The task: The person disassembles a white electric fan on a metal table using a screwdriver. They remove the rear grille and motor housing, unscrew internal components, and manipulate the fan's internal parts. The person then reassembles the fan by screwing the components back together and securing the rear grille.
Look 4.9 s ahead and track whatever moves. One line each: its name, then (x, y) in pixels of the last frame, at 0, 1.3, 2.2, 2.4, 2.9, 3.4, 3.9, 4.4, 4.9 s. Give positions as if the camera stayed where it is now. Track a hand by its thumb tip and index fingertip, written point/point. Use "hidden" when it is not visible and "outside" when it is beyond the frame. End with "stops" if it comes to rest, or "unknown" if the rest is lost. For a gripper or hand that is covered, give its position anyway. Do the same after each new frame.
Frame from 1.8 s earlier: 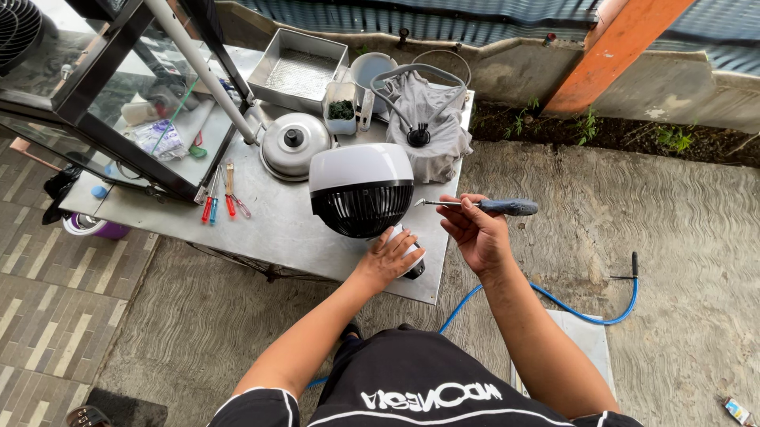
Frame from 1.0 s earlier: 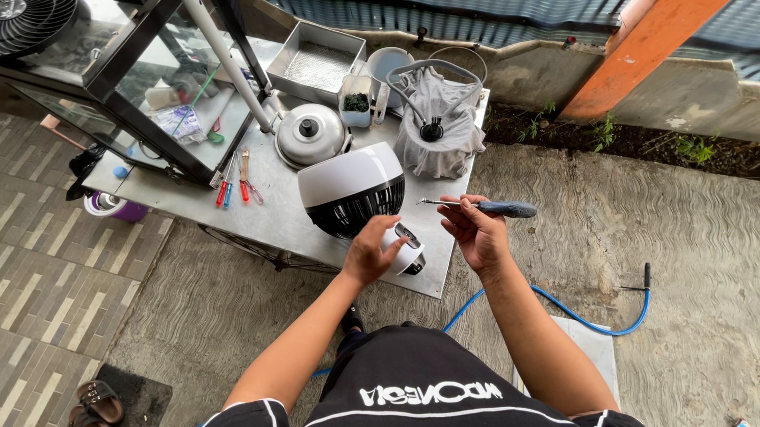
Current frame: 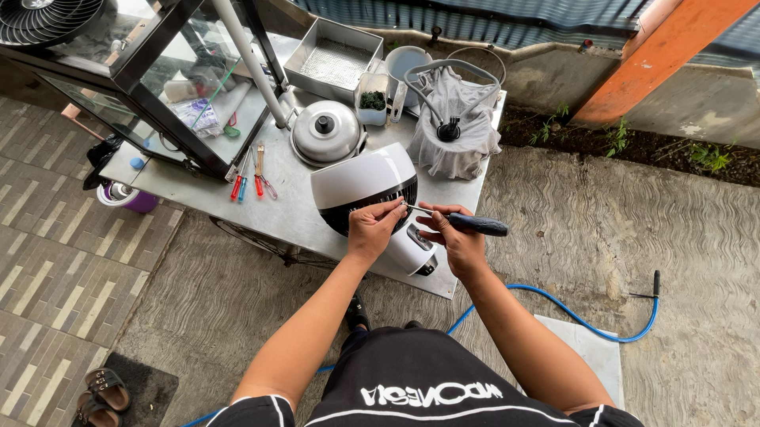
dark-handled screwdriver: (463, 221) (434, 210) hidden hidden hidden hidden hidden hidden hidden
small silver screw: (406, 204) (376, 206) (361, 215) (331, 217) (204, 213) (130, 173) hidden hidden hidden
left hand: (402, 207)/(403, 197) (370, 208)/(373, 199) (354, 222)/(355, 214) (321, 229)/(323, 222) (182, 222)/(179, 213) (113, 178)/(111, 172) (85, 90)/(77, 84) (101, 51)/(98, 39) (98, 54)/(93, 45)
right hand: (437, 214)/(433, 211) (432, 231)/(446, 229) (369, 219)/(365, 212) (345, 220)/(339, 213) (229, 214)/(222, 202) (149, 174)/(146, 172) (150, 66)/(148, 59) (139, 60)/(134, 49) (160, 61)/(152, 49)

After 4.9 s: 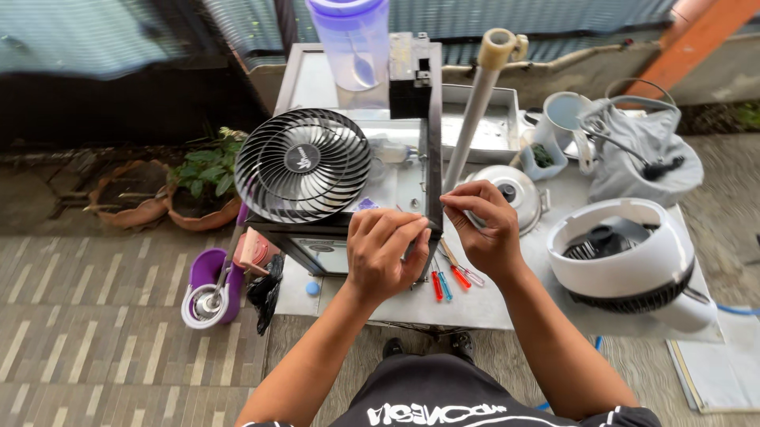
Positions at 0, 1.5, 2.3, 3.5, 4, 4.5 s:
white and black electric fan: (626, 263) (600, 271) (568, 271) (549, 283) (553, 276) (532, 279)
black conical fan cap: hidden (682, 331) (687, 308) (597, 244) (570, 233) (570, 251)
left hand: (425, 230)/(422, 223) (721, 368)/outside (715, 328)/(753, 278) (694, 268)/(661, 224) (644, 253)/(585, 221) (641, 275)/(608, 235)
right hand: (446, 209)/(445, 200) (709, 352)/(714, 326) (713, 324)/(706, 295) (636, 316)/(609, 244) (623, 292)/(613, 245) (600, 305)/(592, 247)

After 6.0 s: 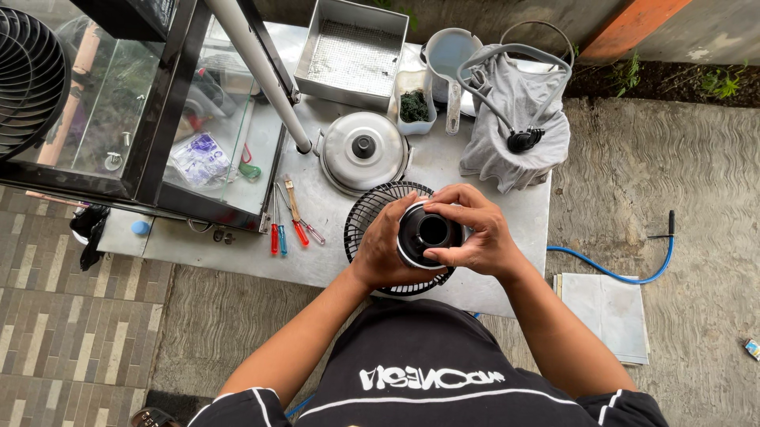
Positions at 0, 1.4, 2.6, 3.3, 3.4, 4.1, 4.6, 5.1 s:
white and black electric fan: (401, 237) (401, 234) (417, 244) stops
black conical fan cap: (431, 234) (438, 209) (501, 214) stops
left hand: (441, 267)/(413, 196) (440, 269)/(417, 195) (419, 223)/(435, 214) (428, 213)/(432, 210) (426, 213)/(432, 211) (430, 210)/(435, 202) (432, 205)/(433, 179) (431, 204)/(429, 202)
right hand: (428, 256)/(427, 211) (435, 225)/(463, 223) (534, 191)/(513, 190) (533, 193)/(513, 192) (533, 194)/(513, 191) (527, 188)/(505, 187) stops

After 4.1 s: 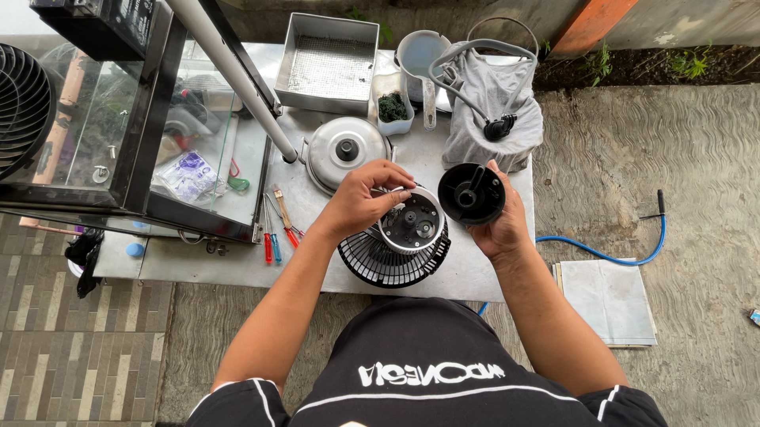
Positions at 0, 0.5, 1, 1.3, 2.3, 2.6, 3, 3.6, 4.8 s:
black conical fan cap: (471, 195) (470, 195) (472, 195) (481, 194) (482, 203) (483, 204) (484, 204) (500, 203) (525, 164)
left hand: (407, 197)/(411, 189) (408, 191)/(407, 167) (408, 191)/(405, 189) (403, 190)/(405, 187) (401, 199)/(393, 197) (384, 197)/(387, 212) (379, 173)/(380, 187) (489, 240)/(492, 189) (502, 166)/(501, 154)
right hand: (498, 167)/(478, 169) (498, 170)/(482, 168) (498, 167)/(480, 169) (504, 173)/(479, 171) (505, 182)/(479, 181) (506, 186)/(481, 182) (514, 184)/(492, 180) (529, 191)/(495, 183) (543, 187)/(566, 165)

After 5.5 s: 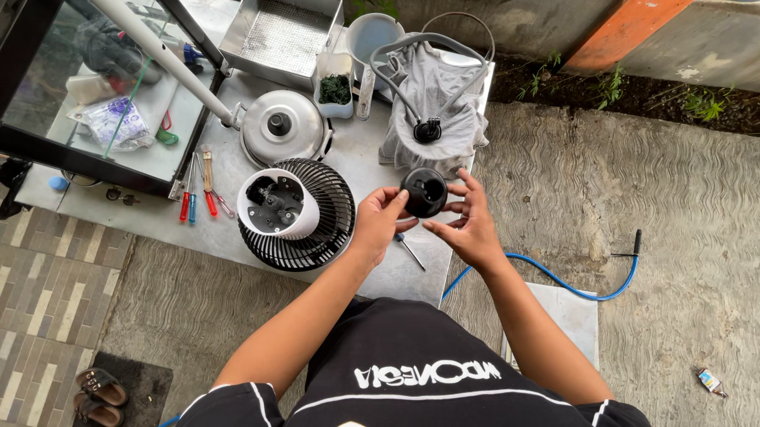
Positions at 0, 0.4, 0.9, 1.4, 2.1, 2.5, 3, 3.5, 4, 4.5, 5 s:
dark-handled screwdriver: (405, 244) (405, 244) (405, 244) (405, 244) (405, 244) (405, 244) (405, 244) (407, 239) (406, 220) (391, 190) (351, 195)
black conical fan cap: (423, 192) (423, 196) (412, 199) (407, 204) stops
left hand: (402, 193)/(406, 195) (404, 217)/(399, 204) (384, 227)/(393, 222) (226, 177)/(227, 182) (260, 196)/(275, 185) (281, 206)/(284, 189) (282, 203)/(282, 195) (272, 195)/(274, 193) (269, 203)/(278, 202) (269, 202)/(281, 201) (272, 269)/(289, 185)
right hand: (428, 226)/(459, 176) (417, 211)/(435, 180) (402, 195)/(409, 178) (316, 189)/(306, 175) (284, 204)/(278, 193) (292, 207)/(292, 197) (315, 197)/(316, 197) (397, 254)/(411, 238) (395, 223)/(405, 215) (376, 195)/(385, 184) (326, 198)/(354, 176)

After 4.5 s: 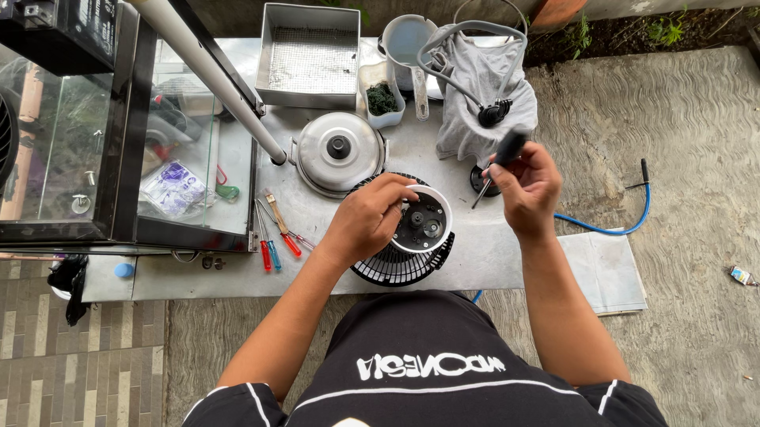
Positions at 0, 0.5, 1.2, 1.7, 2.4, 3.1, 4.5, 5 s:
dark-handled screwdriver: (501, 159) (501, 167) (468, 180) (462, 185) (459, 189) (470, 188) (468, 198) (463, 198)
left hand: (399, 204)/(411, 199) (426, 269)/(413, 181) (428, 264)/(419, 183) stops
right hand: (496, 166)/(504, 152) (486, 175)/(520, 142) (448, 202)/(492, 168) (440, 206)/(474, 164) (437, 205)/(464, 176) (447, 201)/(477, 175) (453, 221)/(474, 182) (460, 206)/(462, 180)

